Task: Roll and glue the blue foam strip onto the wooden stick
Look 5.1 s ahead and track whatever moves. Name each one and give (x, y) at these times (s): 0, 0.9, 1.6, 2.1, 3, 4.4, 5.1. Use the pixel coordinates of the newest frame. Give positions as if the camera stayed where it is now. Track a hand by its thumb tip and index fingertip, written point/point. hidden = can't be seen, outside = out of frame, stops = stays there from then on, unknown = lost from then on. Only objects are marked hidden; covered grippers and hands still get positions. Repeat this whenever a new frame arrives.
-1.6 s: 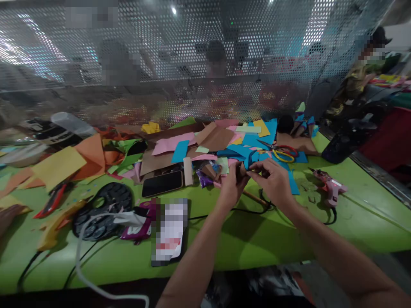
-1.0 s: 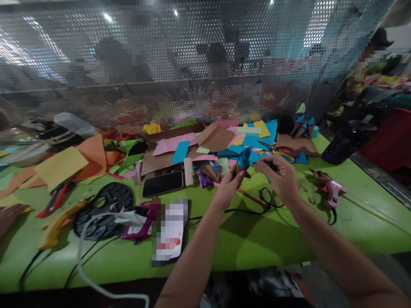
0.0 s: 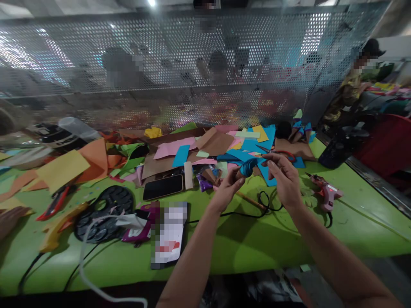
blue foam roll on a wooden stick: (247, 169) (256, 186) (257, 193) (254, 196) (255, 198) (247, 196) (245, 195)
pink hot glue gun: (327, 191) (328, 191) (316, 179) (308, 194) (300, 198) (296, 205) (295, 208)
left hand: (247, 179)/(244, 171) (248, 187)/(250, 184) (250, 192)/(251, 190) (248, 192)/(246, 195) stops
right hand: (269, 162)/(264, 157) (319, 197)/(328, 204) (311, 198)/(310, 190) (301, 207)/(294, 192) (297, 206)/(290, 201) (298, 215)/(294, 210) (298, 215)/(294, 211)

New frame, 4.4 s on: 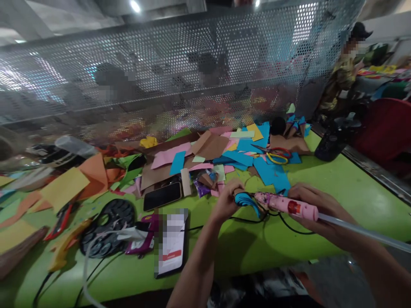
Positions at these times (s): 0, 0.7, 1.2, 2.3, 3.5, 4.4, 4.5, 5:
blue foam roll on a wooden stick: (243, 199) (241, 198) (240, 197) (236, 191) (252, 187) (258, 188) stops
pink hot glue gun: (289, 206) (289, 208) (288, 208) (298, 190) (295, 178) stops
left hand: (242, 195)/(242, 197) (242, 194)/(241, 197) (242, 195)/(240, 197) (246, 193)/(238, 190) (246, 191)/(249, 185) (250, 196)/(258, 182) stops
right hand: (292, 215)/(288, 211) (292, 215)/(289, 211) (290, 214)/(288, 211) (292, 202)/(289, 199) (263, 188)/(260, 183) (268, 183)/(270, 185) stops

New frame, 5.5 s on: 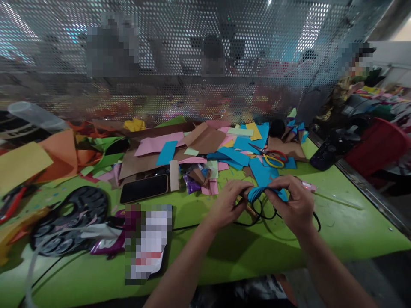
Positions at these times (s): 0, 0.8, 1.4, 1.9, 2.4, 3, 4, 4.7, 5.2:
blue foam roll on a wooden stick: (257, 193) (259, 199) (258, 202) (249, 187) (253, 183) (251, 180) (251, 182) (246, 184) (247, 185)
left hand: (245, 199)/(254, 188) (247, 201)/(250, 194) (248, 204)/(247, 203) (246, 198)/(247, 189) (255, 197)/(255, 185) (253, 191)/(251, 189) (251, 192)/(253, 187) (244, 188)/(250, 184) (244, 188)/(251, 184)
right hand: (268, 188)/(272, 190) (262, 201)/(255, 192) (262, 208)/(247, 198) (259, 198)/(257, 171) (263, 179)/(265, 180) (257, 182)/(255, 185) (254, 185)/(254, 188) (250, 190)/(250, 194) (251, 190)/(250, 194)

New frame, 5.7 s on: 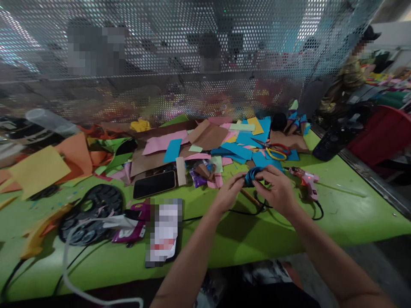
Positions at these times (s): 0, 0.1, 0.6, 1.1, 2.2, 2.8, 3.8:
blue foam roll on a wooden stick: (252, 175) (252, 175) (251, 177) (249, 178) (250, 177) (250, 176) (240, 167)
left hand: (246, 179)/(252, 176) (248, 180)/(253, 175) (245, 182)/(250, 177) (243, 184)/(250, 177) (246, 179)/(249, 172) (254, 188)/(251, 182) (247, 179)/(244, 174)
right hand: (256, 180)/(254, 182) (256, 179)/(255, 182) (255, 181)/(253, 183) (253, 183)/(250, 185) (254, 181)/(251, 183) (256, 177)/(254, 180) (264, 172)/(261, 175)

